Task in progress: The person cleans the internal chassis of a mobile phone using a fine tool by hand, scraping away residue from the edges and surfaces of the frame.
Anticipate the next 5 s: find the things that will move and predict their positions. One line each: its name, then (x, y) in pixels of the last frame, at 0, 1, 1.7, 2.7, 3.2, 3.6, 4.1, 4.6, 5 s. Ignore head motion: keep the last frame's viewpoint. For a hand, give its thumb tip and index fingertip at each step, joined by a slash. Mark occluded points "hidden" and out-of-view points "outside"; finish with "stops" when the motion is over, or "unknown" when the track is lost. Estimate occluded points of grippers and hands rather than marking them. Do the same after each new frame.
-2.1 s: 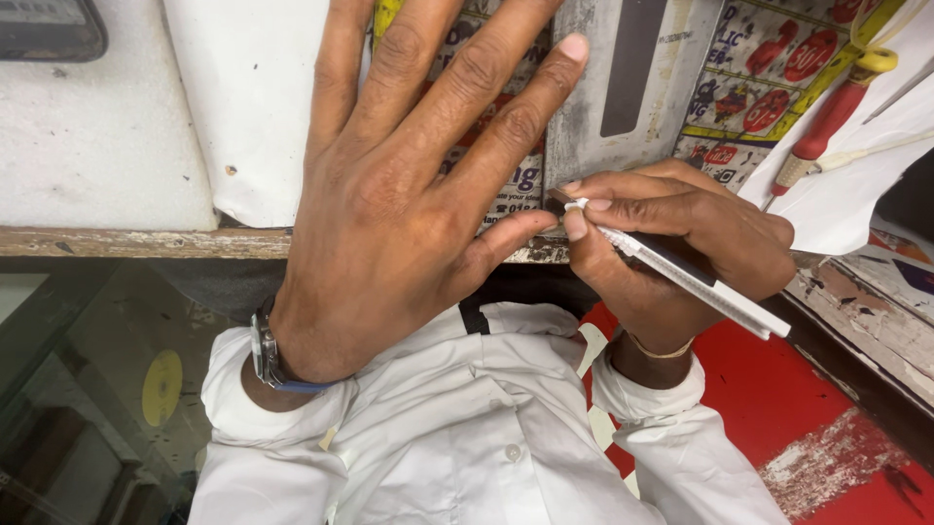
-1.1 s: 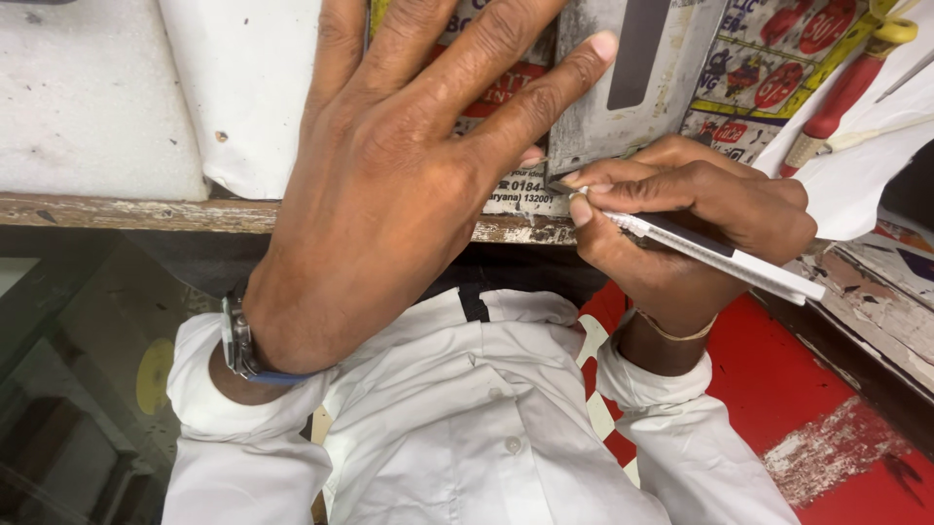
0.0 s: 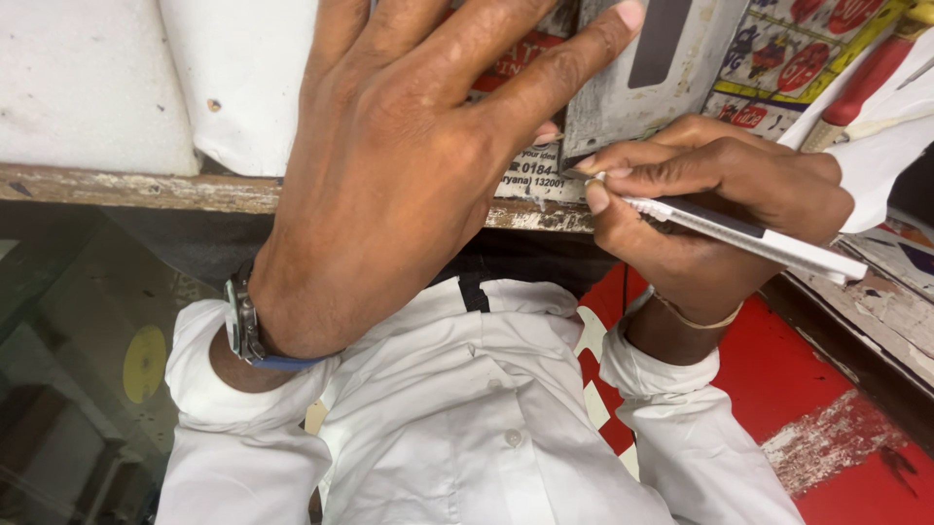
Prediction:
white utility knife: (715, 225) (712, 222) (712, 216) (712, 215) (714, 200) (718, 192) (717, 195) (714, 204) (719, 193)
left hand: (525, 114)/(599, 34) (522, 118)/(599, 34) (546, 185)/(608, 33) (551, 182)/(606, 22) stops
right hand: (589, 167)/(626, 167) (591, 153)/(634, 157) (601, 139)/(644, 150) (606, 127)/(645, 134) (609, 121)/(656, 123) (612, 111)/(665, 116) (610, 115)/(659, 120) (605, 123)/(650, 131) (611, 116)/(659, 121)

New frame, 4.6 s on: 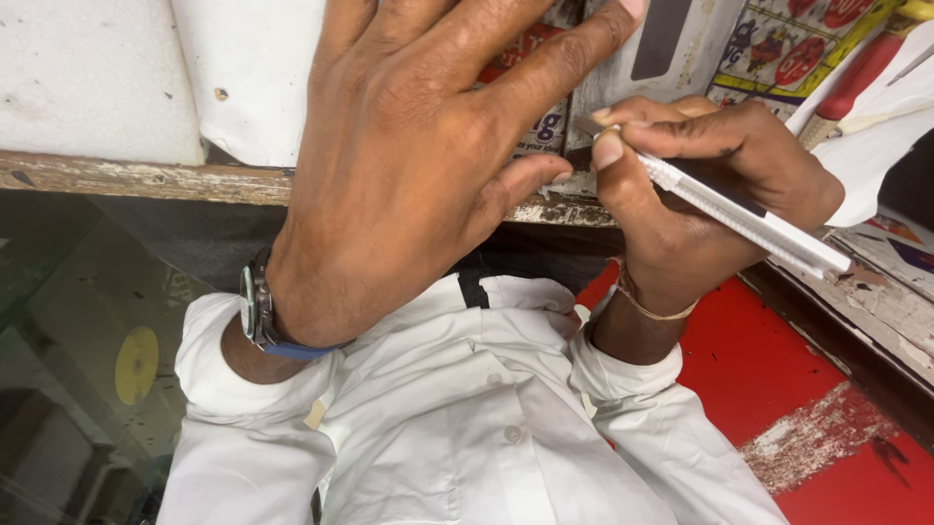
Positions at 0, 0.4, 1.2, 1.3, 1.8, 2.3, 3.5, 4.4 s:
grey phone chassis frame: (652, 44) (658, 44) stops
left hand: (554, 181)/(608, 22) (557, 175)/(613, 22) (555, 177)/(611, 22) (556, 176)/(612, 22) (554, 165)/(616, 12) (557, 170)/(617, 16) (554, 174)/outside (552, 176)/(606, 3)
right hand: (609, 118)/(653, 126) (614, 112)/(661, 116) (607, 126)/(656, 128) (611, 128)/(654, 134) (616, 108)/(658, 120) (622, 107)/(666, 111) (618, 103)/(669, 108) (617, 107)/(665, 117)

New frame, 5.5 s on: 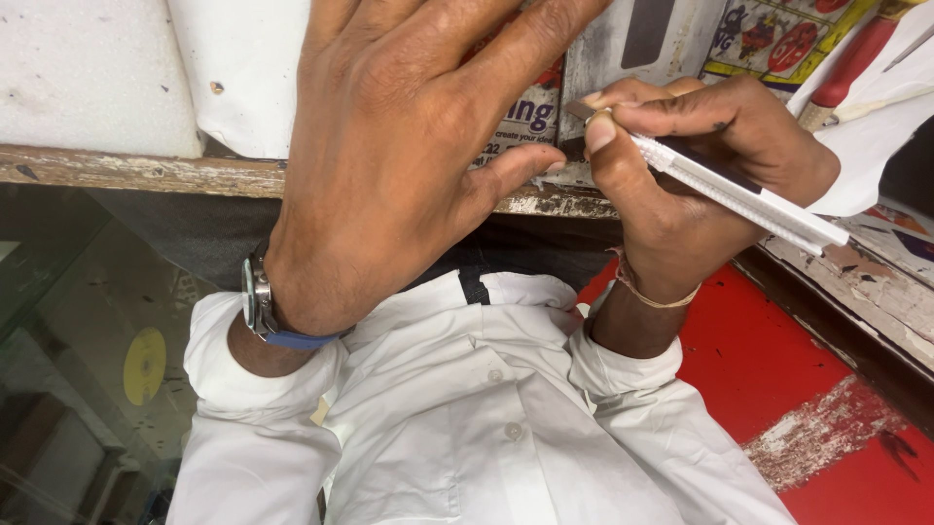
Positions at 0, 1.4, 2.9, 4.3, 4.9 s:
white utility knife: (709, 175) (709, 160) (746, 122) (744, 170) (744, 168)
grey phone chassis frame: (644, 38) (627, 3) outside (641, 11) (641, 2)
left hand: (538, 168)/outside (536, 185)/outside (552, 183)/outside (566, 180)/outside (552, 155)/outside
right hand: (603, 99)/(647, 107) (591, 77)/(638, 74) (607, 21)/(645, 26) (597, 99)/(647, 94) (601, 99)/(645, 93)

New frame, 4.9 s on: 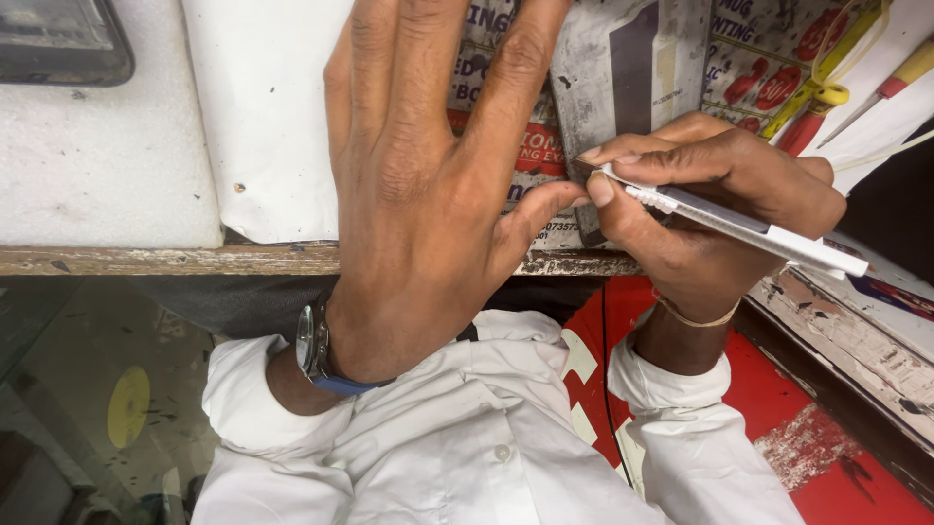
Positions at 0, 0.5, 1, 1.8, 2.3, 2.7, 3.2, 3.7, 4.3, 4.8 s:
white utility knife: (724, 220) (725, 226) (712, 216) (717, 220) (719, 224) (730, 233) (742, 221) (715, 191) (717, 198) (722, 197)
grey phone chassis frame: (633, 90) (634, 97) (634, 99) (635, 99) (686, 102) (688, 114) (669, 110) (651, 98) stops
left hand: (556, 206)/(546, 15) (556, 206)/(551, 16) (557, 204)/(553, 13) (562, 206)/(551, 13) (599, 215)/(610, 25) (602, 211)/(623, 64) (545, 122)/(551, 123) (584, 188)/outside stops
right hand: (598, 160)/(637, 157) (598, 155)/(634, 154) (596, 163)/(630, 154) (604, 159)/(636, 159) (639, 197)/(660, 177) (655, 219)/(674, 190) (652, 174)/(677, 136) (612, 147)/(628, 124) (608, 151)/(627, 128) (608, 152)/(629, 134)

